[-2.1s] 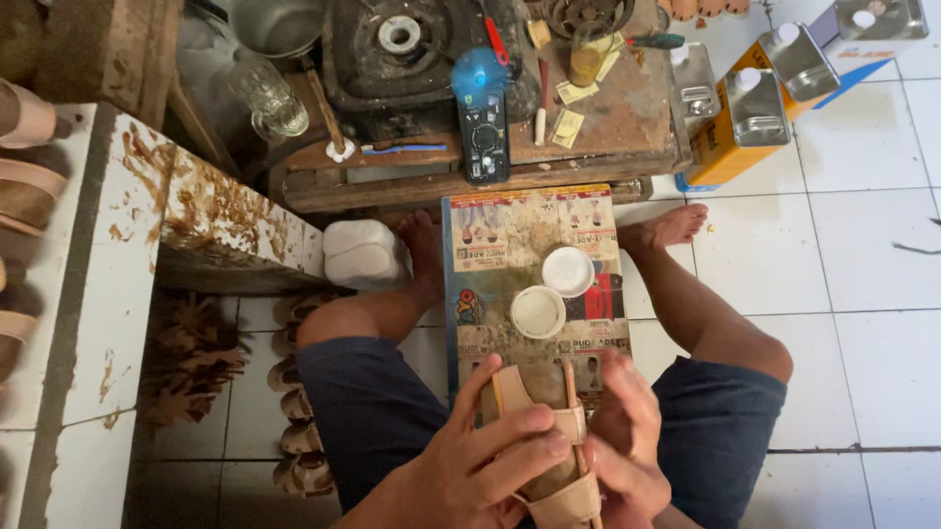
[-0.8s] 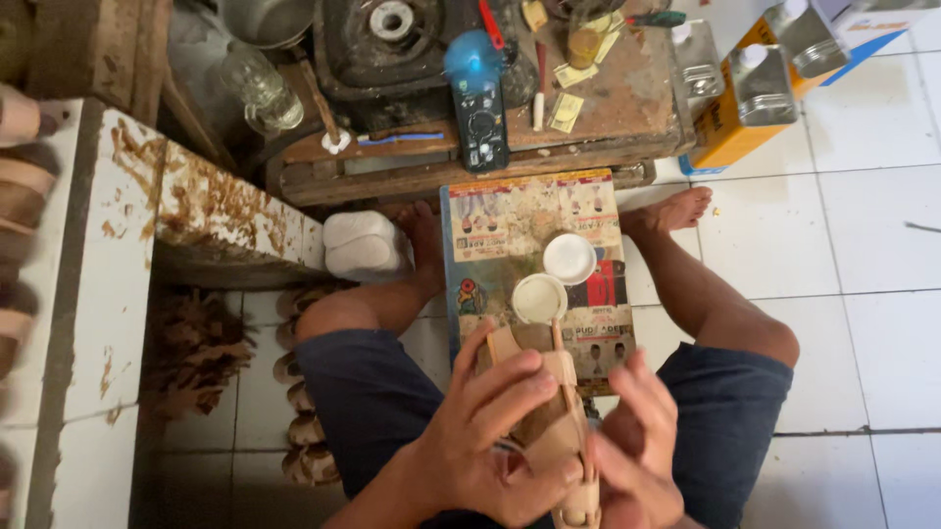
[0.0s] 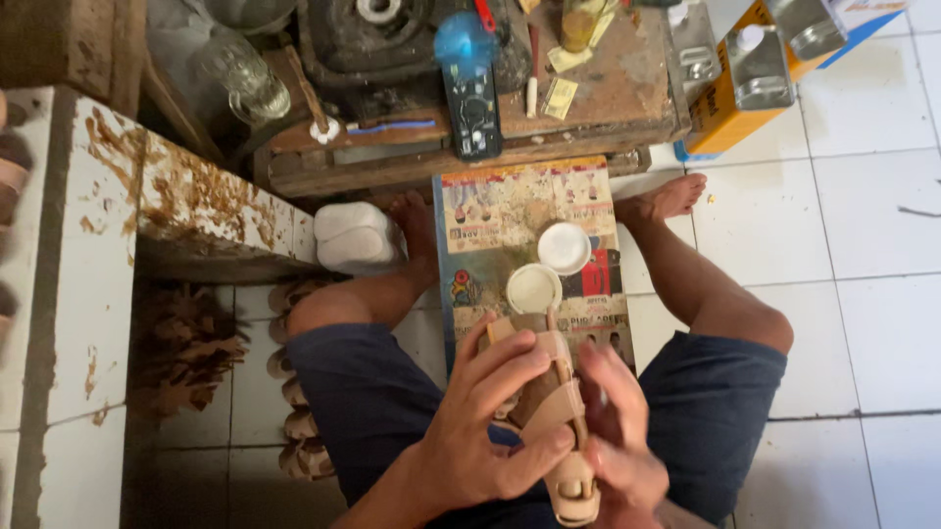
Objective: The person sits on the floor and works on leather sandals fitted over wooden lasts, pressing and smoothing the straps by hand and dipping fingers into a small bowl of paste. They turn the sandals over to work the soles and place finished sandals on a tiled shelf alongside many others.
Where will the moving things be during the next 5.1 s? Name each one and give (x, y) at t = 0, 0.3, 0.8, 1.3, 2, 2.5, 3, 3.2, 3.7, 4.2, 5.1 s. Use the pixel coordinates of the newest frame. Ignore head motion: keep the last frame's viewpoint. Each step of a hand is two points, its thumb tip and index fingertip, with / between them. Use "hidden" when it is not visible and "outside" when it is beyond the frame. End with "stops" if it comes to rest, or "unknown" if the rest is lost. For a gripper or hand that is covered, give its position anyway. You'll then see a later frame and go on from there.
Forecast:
tan leather sandal on a wooden last: (550, 417) (547, 402) (552, 397) (541, 381) (467, 368) (548, 393) (555, 395) (557, 394) (555, 415) (558, 423) (555, 399)
left hand: (565, 440)/(569, 436) (561, 418)/(566, 409) (553, 409)/(559, 376) (537, 405)/(541, 348) (475, 397)/(443, 333) (543, 406)/(530, 338) (562, 435)/(547, 337) (576, 448)/(553, 344) (574, 454)/(578, 376) (569, 425)/(582, 391) (553, 368)/(569, 355)
right hand: (660, 497)/(606, 434) (666, 517)/(613, 443) (664, 517)/(593, 424) (638, 406)/(583, 371) (563, 324)/(569, 312) (630, 407)/(563, 355) (647, 470)/(586, 392) (648, 485)/(598, 398) (635, 469)/(594, 389) (648, 462)/(594, 376) (655, 473)/(595, 404)

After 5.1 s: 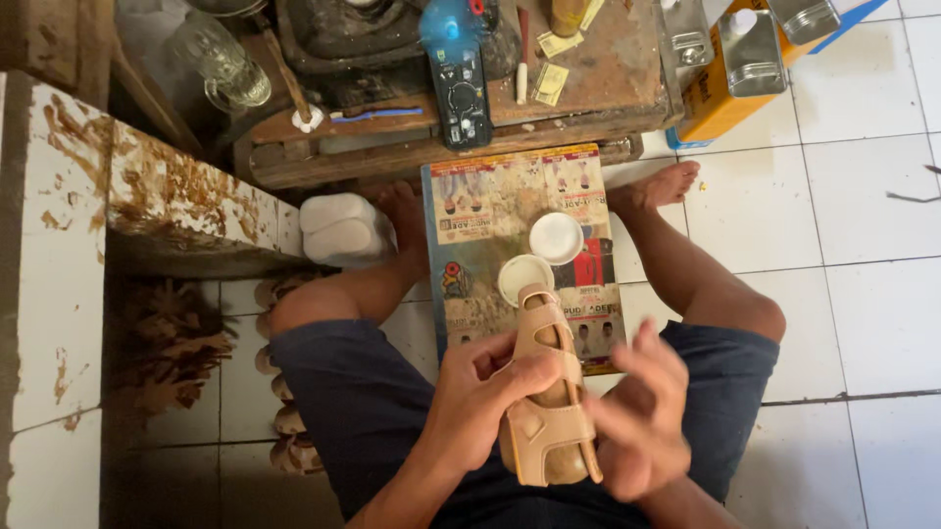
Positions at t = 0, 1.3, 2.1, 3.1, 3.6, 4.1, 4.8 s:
tan leather sandal on a wooden last: (548, 394) (559, 397) (559, 404) (558, 421) (561, 429) (563, 427) (573, 423)
left hand: (546, 362)/(562, 349) (544, 342)/(574, 350) (540, 374)/(569, 356) (564, 417)/(574, 375) (575, 444)/(582, 401) (582, 463)/(582, 393) (591, 490)/(564, 358)
right hand: (650, 469)/(589, 399) (650, 485)/(570, 406) (642, 486)/(580, 401) (634, 469)/(589, 387) (640, 450)/(599, 382) (703, 501)/(623, 405) (693, 518)/(624, 416)

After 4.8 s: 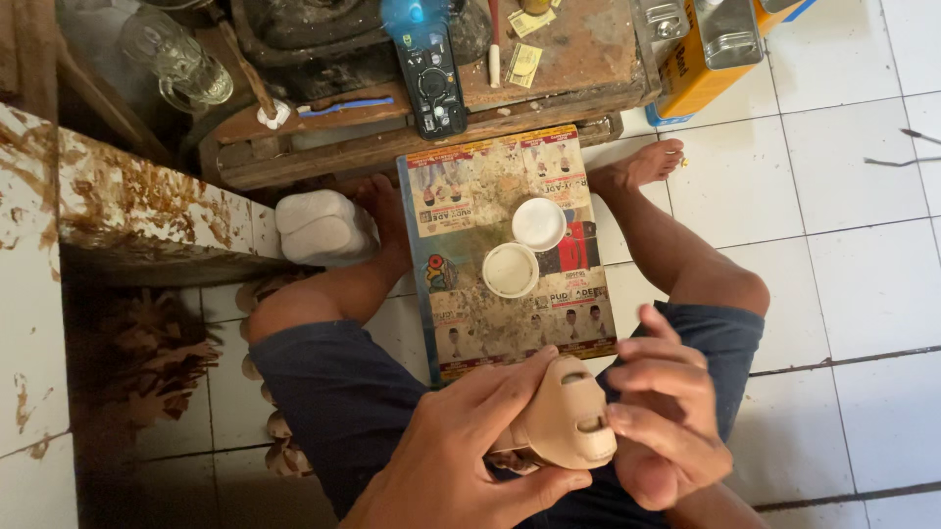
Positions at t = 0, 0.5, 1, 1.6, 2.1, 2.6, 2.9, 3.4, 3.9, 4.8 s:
tan leather sandal on a wooden last: (559, 416) (572, 421) (569, 423) (538, 410) (528, 405) (531, 403) (440, 342) (460, 364) (518, 386) (513, 382)
left hand: (580, 483)/(547, 350) (569, 461)/(561, 356) (544, 440)/(554, 367) (516, 423)/(525, 361) (510, 425)/(514, 353) (526, 401)/(520, 357) (462, 392)/(427, 307) (396, 319)/(473, 305) (473, 311)/(520, 316) (476, 325)/(513, 349)
right hand: (683, 505)/(611, 405) (683, 473)/(612, 403) (702, 513)/(619, 413) (669, 449)/(587, 380) (637, 488)/(561, 404) (612, 459)/(550, 394) (511, 323)/(513, 292) (529, 321)/(541, 306) (537, 440)/(541, 340) (530, 487)/(513, 362)

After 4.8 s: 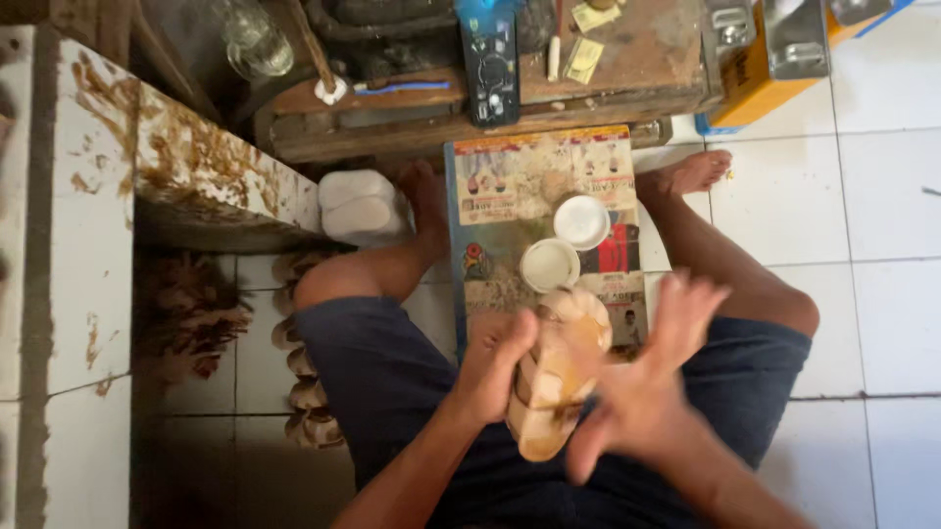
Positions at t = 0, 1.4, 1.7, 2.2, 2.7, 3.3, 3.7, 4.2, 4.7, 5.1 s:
tan leather sandal on a wooden last: (557, 373) outside outside outside outside hidden hidden hidden hidden hidden
tan leather sandal on a wooden last: hidden hidden hidden hidden hidden hidden (260, 350) (360, 301) (539, 390) (547, 394)
left hand: (525, 313)/(557, 342) outside outside outside (272, 524)/outside (268, 294)/(279, 299) (212, 347)/(239, 317) (397, 351)/(336, 281) (553, 462)/(566, 441) (563, 465)/(581, 456)
right hand: (564, 479)/(557, 354) outside outside outside outside (625, 295)/(643, 251) (543, 301)/(545, 254) (586, 294)/(593, 275) (657, 403)/(570, 341) (694, 428)/(608, 355)

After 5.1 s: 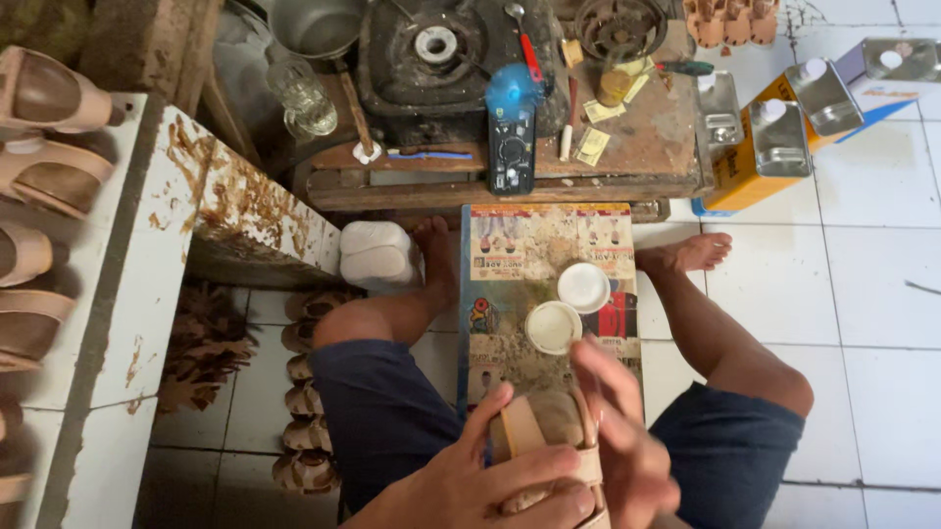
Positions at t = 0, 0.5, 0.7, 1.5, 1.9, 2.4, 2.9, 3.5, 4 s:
tan leather sandal on a wooden last: (547, 448) (552, 457) (551, 460) (556, 454) (554, 433) (561, 449) (553, 426) (548, 414) (540, 395)
left hand: (558, 521)/(576, 511) (567, 504)/(575, 484) (558, 507)/(575, 498) (576, 509)/(585, 517) (573, 472)/(572, 446) (575, 483)/(578, 471) (563, 444)/(564, 442) (561, 429)/(560, 415) (550, 422)/(555, 397)
right hand: (682, 489)/(605, 413) (658, 518)/(607, 433) outside/(603, 429) outside/(610, 472) outside/(605, 438) (668, 509)/(591, 437) (634, 494)/(573, 423) (627, 500)/(568, 433) (661, 511)/(587, 439)

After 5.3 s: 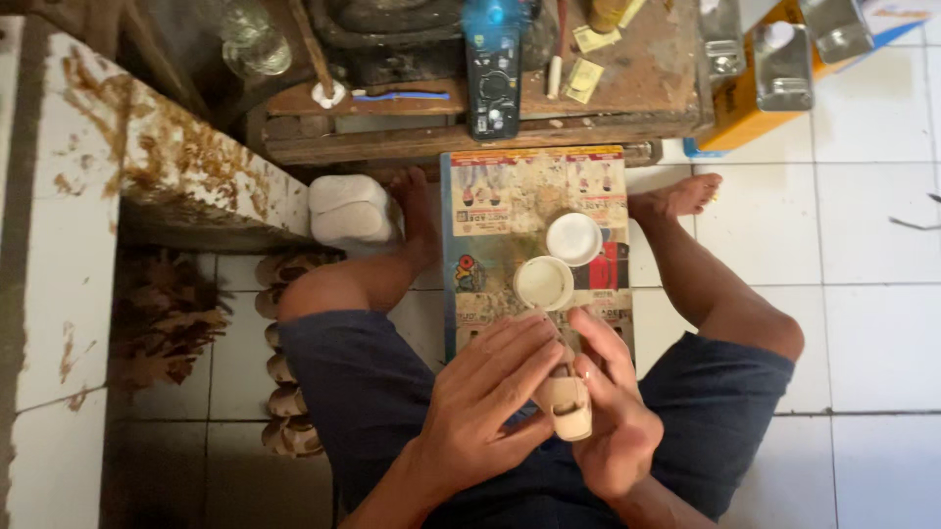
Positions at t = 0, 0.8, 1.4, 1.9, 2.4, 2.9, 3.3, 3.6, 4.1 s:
tan leather sandal on a wooden last: (559, 391) (575, 392) (575, 415) (580, 428) (574, 409) (565, 397) (561, 390) (565, 398) (566, 407)
left hand: (554, 406)/(553, 345) (593, 454)/(576, 341) (596, 446)/(593, 359) (594, 420)/(598, 377) (574, 372)/(585, 350) (557, 342)/(576, 343) (548, 334)/(570, 342) (553, 339)/(578, 353) (555, 342)/(584, 347)
right hand: (647, 447)/(584, 373) (644, 430)/(602, 360) (644, 433)/(609, 369) (673, 454)/(624, 375) (676, 490)/(609, 409) (669, 485)/(604, 399) (656, 493)/(600, 411) (664, 511)/(596, 419) outside/(593, 435)

